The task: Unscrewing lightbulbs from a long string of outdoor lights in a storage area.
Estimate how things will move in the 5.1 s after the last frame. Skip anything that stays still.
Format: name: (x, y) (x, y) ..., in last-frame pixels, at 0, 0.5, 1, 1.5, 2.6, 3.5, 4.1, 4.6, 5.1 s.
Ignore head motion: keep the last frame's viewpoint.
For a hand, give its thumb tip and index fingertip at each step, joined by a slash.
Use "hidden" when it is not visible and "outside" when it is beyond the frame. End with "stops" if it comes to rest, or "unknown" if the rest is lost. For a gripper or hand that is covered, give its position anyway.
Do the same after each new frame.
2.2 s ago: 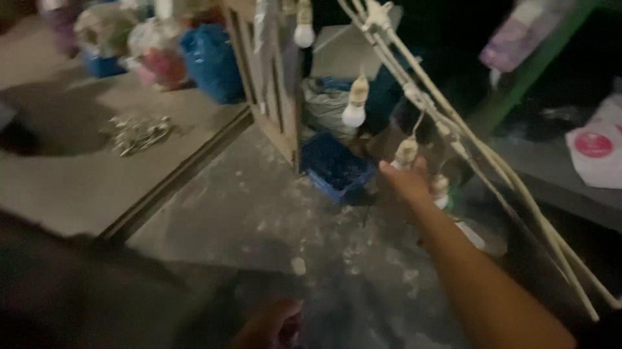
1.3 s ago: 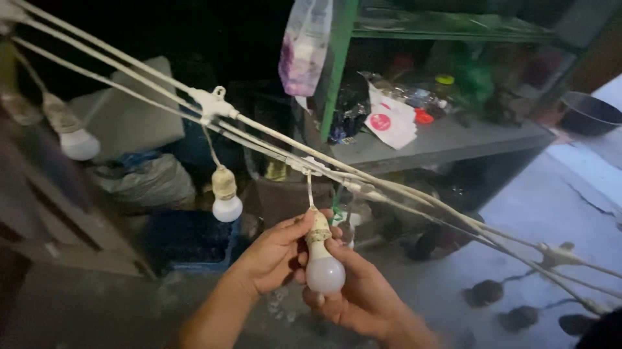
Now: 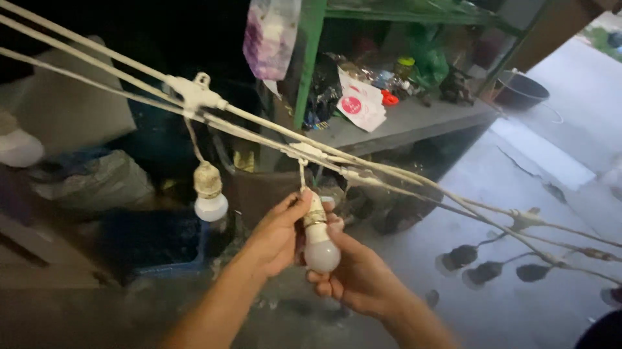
white light bulb: (322, 252) (368, 272) (508, 326) outside outside outside outside outside outside
cream light string with sockets: (360, 170) (342, 178) (384, 205) (384, 205) (384, 205) (384, 205) outside outside outside
left hand: (306, 194)/(319, 200) (272, 203)/(271, 201) (374, 285)/(368, 287) outside outside outside outside outside outside
right hand: (331, 225)/(307, 239) (355, 280)/(371, 271) (510, 324)/(491, 318) outside outside outside outside outside outside

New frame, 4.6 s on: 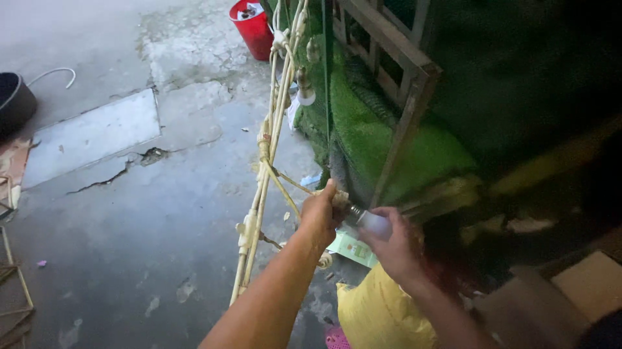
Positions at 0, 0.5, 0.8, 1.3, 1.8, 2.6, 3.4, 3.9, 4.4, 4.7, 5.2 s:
white light bulb: (373, 224) (368, 227) (382, 227) (368, 241) (376, 256) (373, 234) (369, 213) (372, 228) (370, 228) (359, 229) (334, 225)
cream light string with sockets: (265, 170) (270, 170) (272, 171) (271, 173) (267, 174) (262, 175) (260, 165) (263, 165) (263, 163) (261, 165) outside
left hand: (330, 182)/(338, 192) (338, 182)/(346, 193) (338, 182)/(347, 192) (334, 183)/(345, 192) (334, 179)/(346, 187) (332, 156)/(343, 165) (330, 140)/(338, 150) (334, 150)/(339, 157) (335, 154)/(336, 161) (331, 162)/(332, 167) (347, 224)/(350, 226)
right hand: (361, 233)/(376, 213) (374, 213)/(367, 212) (369, 210)/(372, 208) (378, 201)/(368, 220) (384, 196)/(369, 205) (364, 186)/(363, 197) (352, 186)/(354, 173) (366, 186)/(355, 190) (364, 180)/(351, 193) (355, 185)/(341, 195) (345, 195)/(332, 208)

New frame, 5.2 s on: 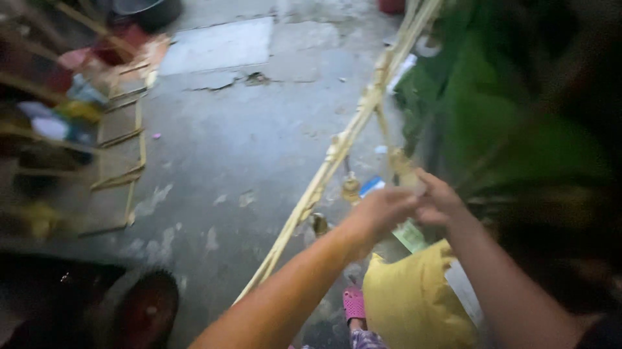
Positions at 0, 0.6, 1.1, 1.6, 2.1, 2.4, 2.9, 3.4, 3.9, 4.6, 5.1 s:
white light bulb: (411, 184) (363, 148) stops
cream light string with sockets: (340, 147) (340, 147) (340, 147) (340, 147) (340, 147) (340, 147) outside outside outside outside outside
left hand: (414, 196)/(415, 201) (324, 326)/(333, 288) outside outside outside outside outside outside outside outside outside
right hand: (418, 170)/(398, 179) (422, 212)/(420, 220) (334, 306)/(338, 306) outside outside outside outside outside outside outside outside

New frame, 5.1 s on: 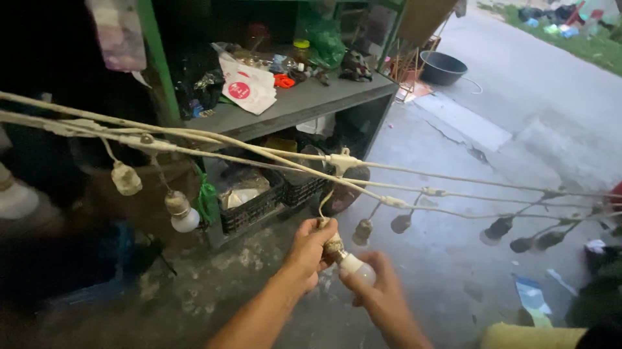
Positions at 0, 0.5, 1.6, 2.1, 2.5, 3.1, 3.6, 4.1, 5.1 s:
white light bulb: (358, 272) (368, 279) (503, 311) outside outside outside outside outside outside
cream light string with sockets: (341, 172) (332, 177) (555, 195) (555, 195) (555, 195) (555, 195) (555, 195) (555, 195) (598, 161)
left hand: (332, 221)/(328, 223) (326, 223)/(323, 220) (547, 281)/(537, 284) outside outside outside outside outside outside
right hand: (345, 274)/(354, 264) (368, 278)/(368, 273) (557, 299)/(536, 296) outside/(615, 334) outside outside outside outside outside

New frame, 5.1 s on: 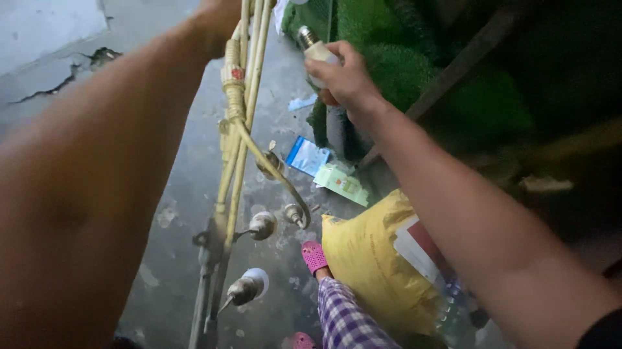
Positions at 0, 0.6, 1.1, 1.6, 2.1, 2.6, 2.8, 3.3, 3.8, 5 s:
white light bulb: (322, 60) (341, 17) (323, 27) (319, 24) (311, 19) (306, 22) (305, 15) (308, 77) (437, 101) (437, 101)
cream light string with sockets: (233, 145) (261, 146) (262, 147) (268, 149) (265, 151) (268, 152) (269, 148) (308, 171) stops
left hand: (264, 28)/(256, 31) (294, 5)/(304, 20) (290, 10)/(298, 24) (290, 3)/(303, 23) (289, 9)/(302, 24) (291, 14)/(303, 26) (290, 10)/(304, 20) (258, 103)/(265, 109) (218, 214)/(221, 207) outside
right hand: (308, 63)/(317, 55) (317, 47)/(338, 41) (329, 36)/(317, 57) (339, 28)/(310, 58) (314, 39)/(312, 59) (307, 45)/(307, 58) (310, 40)/(296, 57) (312, 77)/(318, 66) (325, 82)/(328, 65) (392, 161)/(389, 171)

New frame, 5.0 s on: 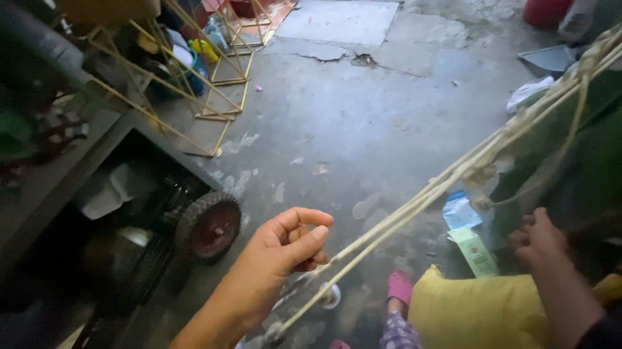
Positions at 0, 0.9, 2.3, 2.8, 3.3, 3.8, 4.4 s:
white light bulb: (483, 184) hidden (470, 214) (502, 233) (497, 232) (497, 237) (492, 238)
cream light string with sockets: (437, 186) (437, 186) (428, 204) (455, 157) (462, 159) (450, 156) (448, 154)
left hand: (322, 230)/(329, 224) outside (488, 285)/(485, 277) (503, 190)/(504, 201) (518, 204)/(511, 196) (510, 199)/(493, 185) (511, 193)/(494, 184)
right hand: (538, 207)/(527, 216) (490, 195)/(513, 183) (491, 191)/(489, 187) (531, 217)/(492, 214) (491, 224)/(485, 225) (518, 227)/(501, 220) (523, 223)/(487, 219)

